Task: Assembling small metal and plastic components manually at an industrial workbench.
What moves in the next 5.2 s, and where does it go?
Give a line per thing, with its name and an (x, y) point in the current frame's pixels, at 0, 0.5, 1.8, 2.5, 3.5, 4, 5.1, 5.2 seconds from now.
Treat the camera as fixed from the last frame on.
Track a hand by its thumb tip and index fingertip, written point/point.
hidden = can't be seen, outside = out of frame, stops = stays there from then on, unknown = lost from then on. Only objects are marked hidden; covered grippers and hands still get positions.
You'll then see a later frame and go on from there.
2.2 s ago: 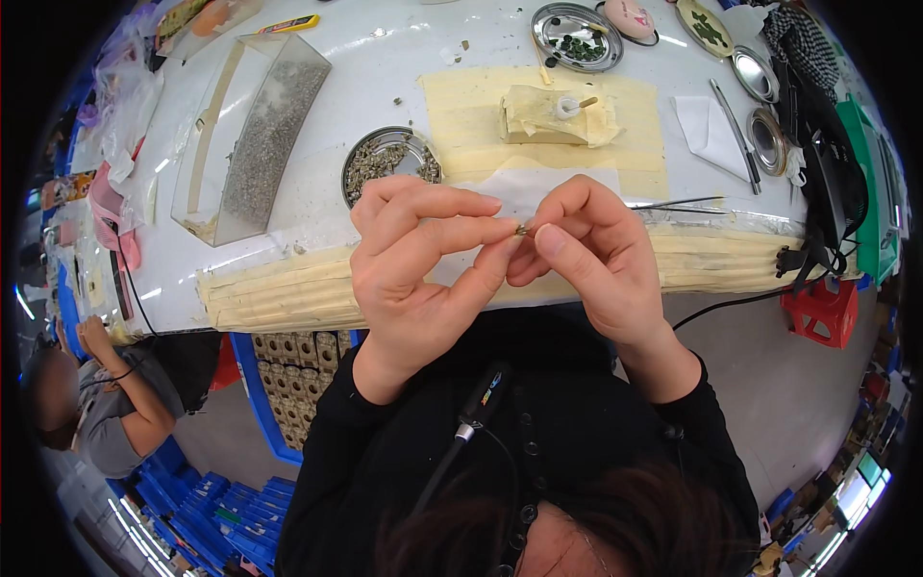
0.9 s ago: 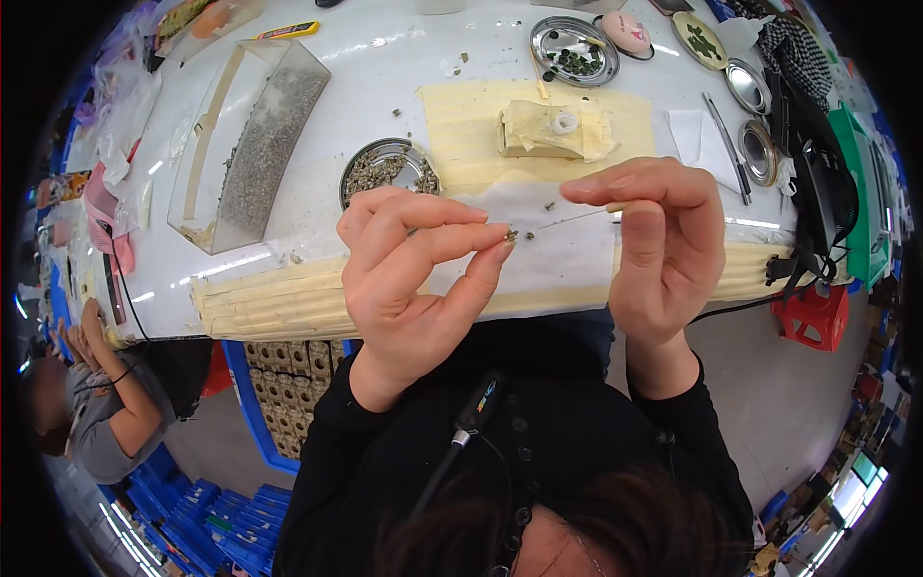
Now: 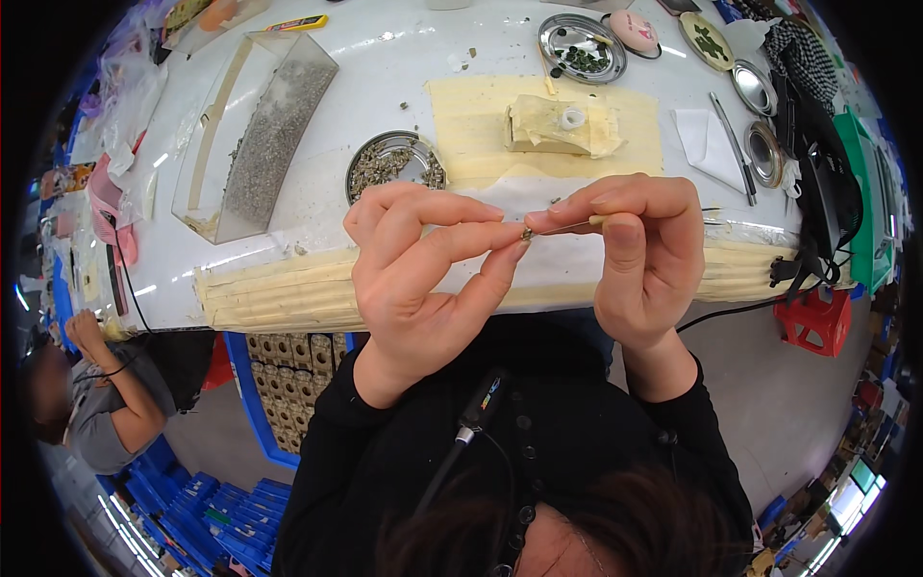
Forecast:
needle applicator with tan handle: (580, 224) (580, 222) (590, 115) stops
right hand: (615, 220)/(600, 199) (619, 214)/(603, 197) (539, 232)/(529, 232) (534, 239)/(522, 233) (535, 241)/(528, 229) (531, 233)/(526, 226) (536, 233)/(533, 228) (541, 241)/(529, 243)

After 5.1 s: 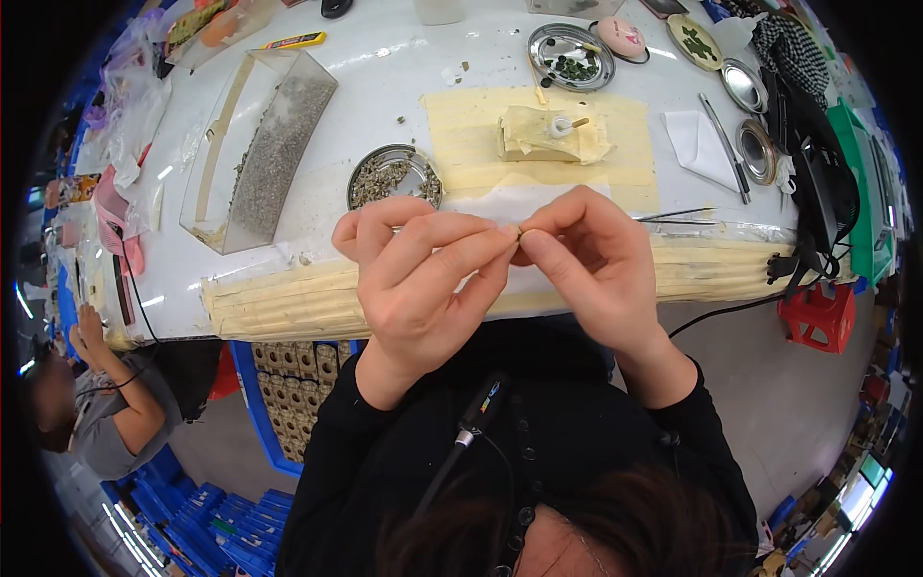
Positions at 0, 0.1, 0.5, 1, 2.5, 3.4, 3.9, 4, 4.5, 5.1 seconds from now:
small metal and green plastic component: (519, 234) (526, 251) (518, 235) (520, 236) (522, 254) (524, 242) (523, 239) (526, 245) (529, 240) (544, 228)
left hand: (489, 248)/(500, 236) (501, 262)/(505, 246) (483, 246)/(497, 236) (487, 245)/(498, 233) (512, 268)/(509, 252) (503, 250)/(507, 241) (500, 247)/(507, 239) (509, 255)/(510, 245) (509, 251)/(511, 238) (521, 244)/(526, 230)
right hand: (530, 238)/(527, 234) (535, 247)/(524, 249) (531, 241)/(534, 236) (528, 247)/(535, 236) (540, 241)/(520, 250) (541, 238)/(529, 240) (540, 238)/(530, 237) (541, 234)/(528, 240) (544, 231)/(532, 233) (562, 227)/(554, 224)

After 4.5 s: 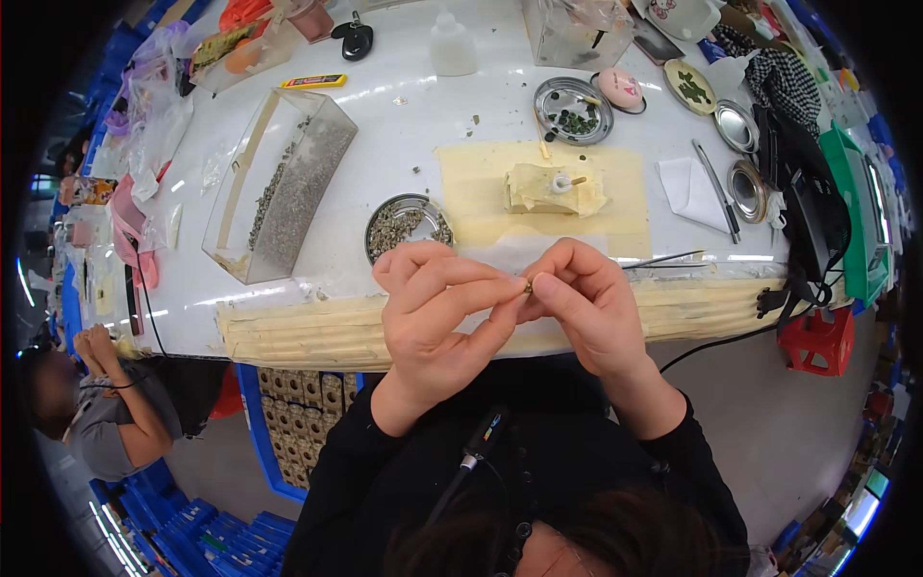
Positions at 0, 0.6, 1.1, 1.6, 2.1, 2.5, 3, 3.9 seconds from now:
left hand: (510, 296)/(512, 285) (521, 290)/(525, 278) (527, 295)/(529, 282) (520, 294)/(521, 281) (517, 296)/(518, 283) (513, 299)/(517, 286) (499, 301)/(507, 291) (500, 314)/(508, 302)
right hand: (541, 279)/(531, 280) (558, 276)/(551, 272) (555, 268)/(536, 275) (540, 285)/(540, 275) (543, 285)/(534, 280) (548, 283)/(534, 285) (536, 292)/(530, 288) (530, 300)/(520, 295)

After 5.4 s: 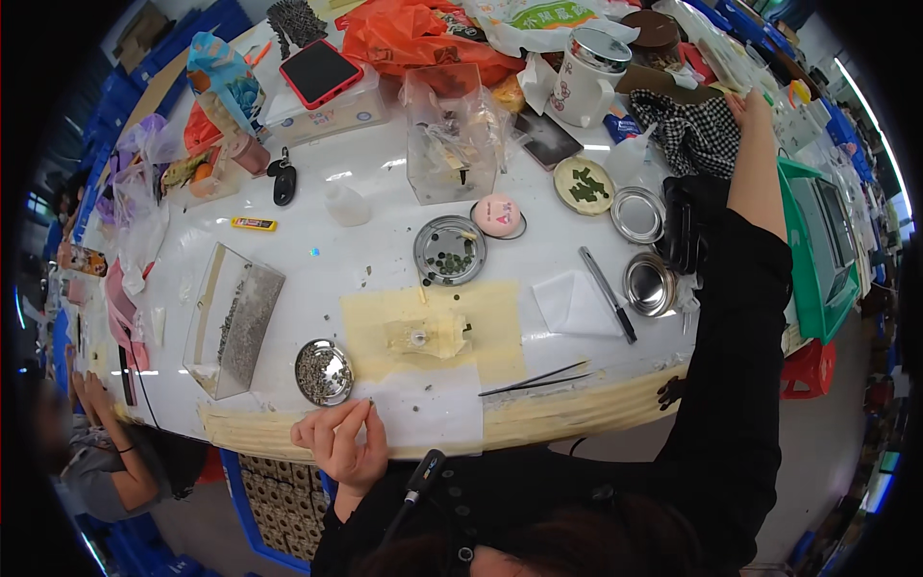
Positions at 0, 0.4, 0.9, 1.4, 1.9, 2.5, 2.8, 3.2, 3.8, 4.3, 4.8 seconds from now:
small metal and green plastic component: (372, 402) (376, 401) (386, 396) (383, 440) (285, 470) (285, 449) (315, 434) (386, 431) (394, 437) (397, 436) (404, 439)
flat clear plastic case: (725, 61) (716, 46) (758, 34) (499, 84) (171, 381) (138, 408) hidden hidden hidden hidden hidden
left hand: (369, 409)/(368, 402) (370, 407)/(369, 401) (381, 406)/(378, 398) (374, 442)/(366, 445) (292, 470)/(276, 473) (291, 450)/(273, 453) (318, 436)/(300, 436) (378, 434)/(371, 433) (393, 440)/(383, 435) (383, 441)/(384, 439) (401, 444)/(393, 440)
right hand: (755, 86)/(749, 93) (753, 78)/(748, 88) (798, 62)/(790, 59) unknown

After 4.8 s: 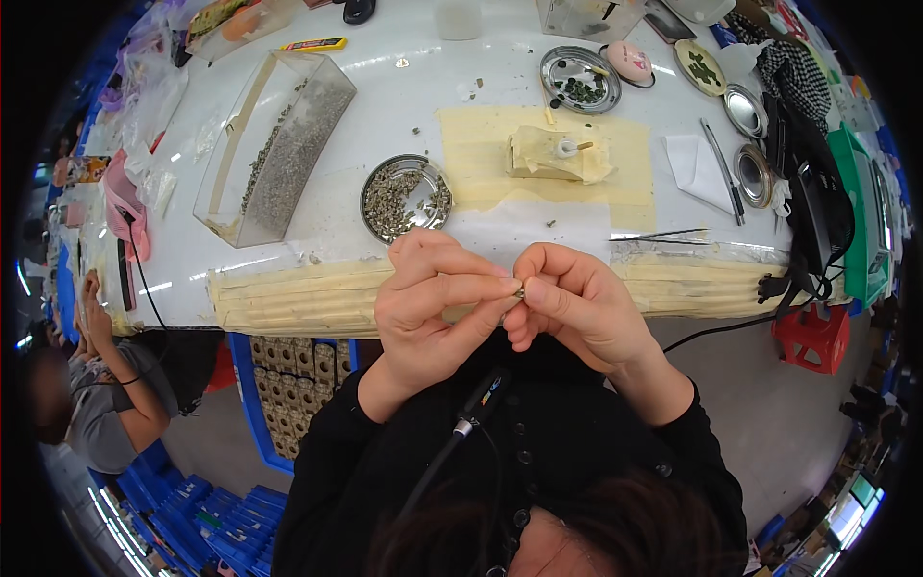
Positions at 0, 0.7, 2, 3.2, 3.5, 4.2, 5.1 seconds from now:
left hand: (508, 300)/(508, 290) (489, 282)/(502, 273) (503, 301)/(509, 288) (498, 285)/(505, 276) (507, 298)/(507, 285) (510, 309)/(511, 293) (506, 298)/(516, 282)
right hand: (533, 280)/(516, 290) (525, 280)/(524, 266) (531, 279)/(512, 281) (527, 286)/(526, 275) (533, 280)/(521, 282) (534, 285)/(520, 291) (535, 284)/(526, 280)

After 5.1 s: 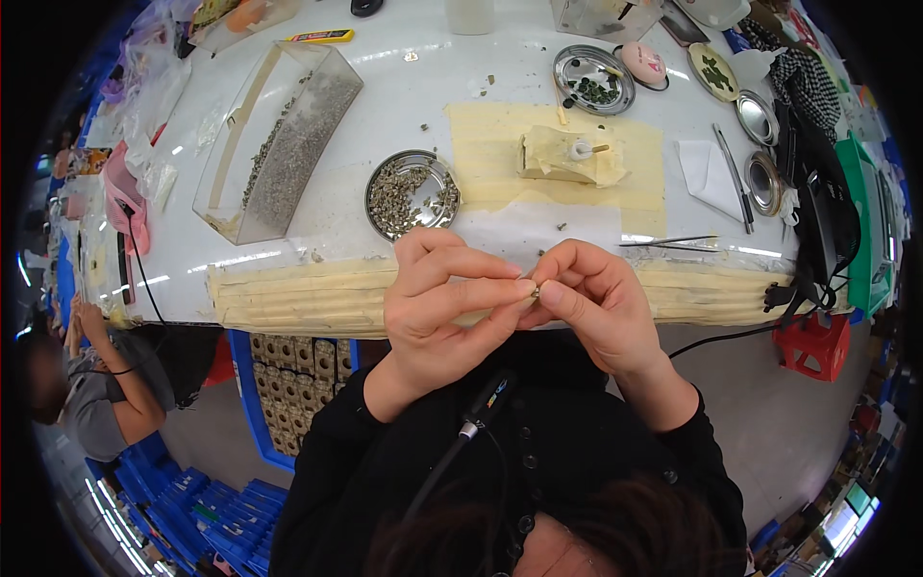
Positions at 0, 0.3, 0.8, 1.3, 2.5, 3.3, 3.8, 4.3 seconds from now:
small metal and green plastic component: (537, 291) (540, 289) (538, 301) (540, 301) (556, 246) (543, 244) stops
tiny metal part: hidden hidden hidden hidden hidden (428, 201) (450, 200) (479, 221)
left hand: (514, 302)/(526, 287) (510, 301)/(526, 282) (517, 305)/(528, 290) (515, 310)/(525, 292) (412, 212)/(409, 200) (419, 211)/(418, 206) (440, 217)/(438, 205) (466, 236)/(465, 224)
right hand: (545, 289)/(536, 284) (547, 288)/(542, 277) (548, 292)/(537, 286) (550, 292)/(539, 290) (573, 248)/(578, 242) (586, 249)/(593, 244) (603, 205)/(609, 190) (568, 213)/(578, 211)

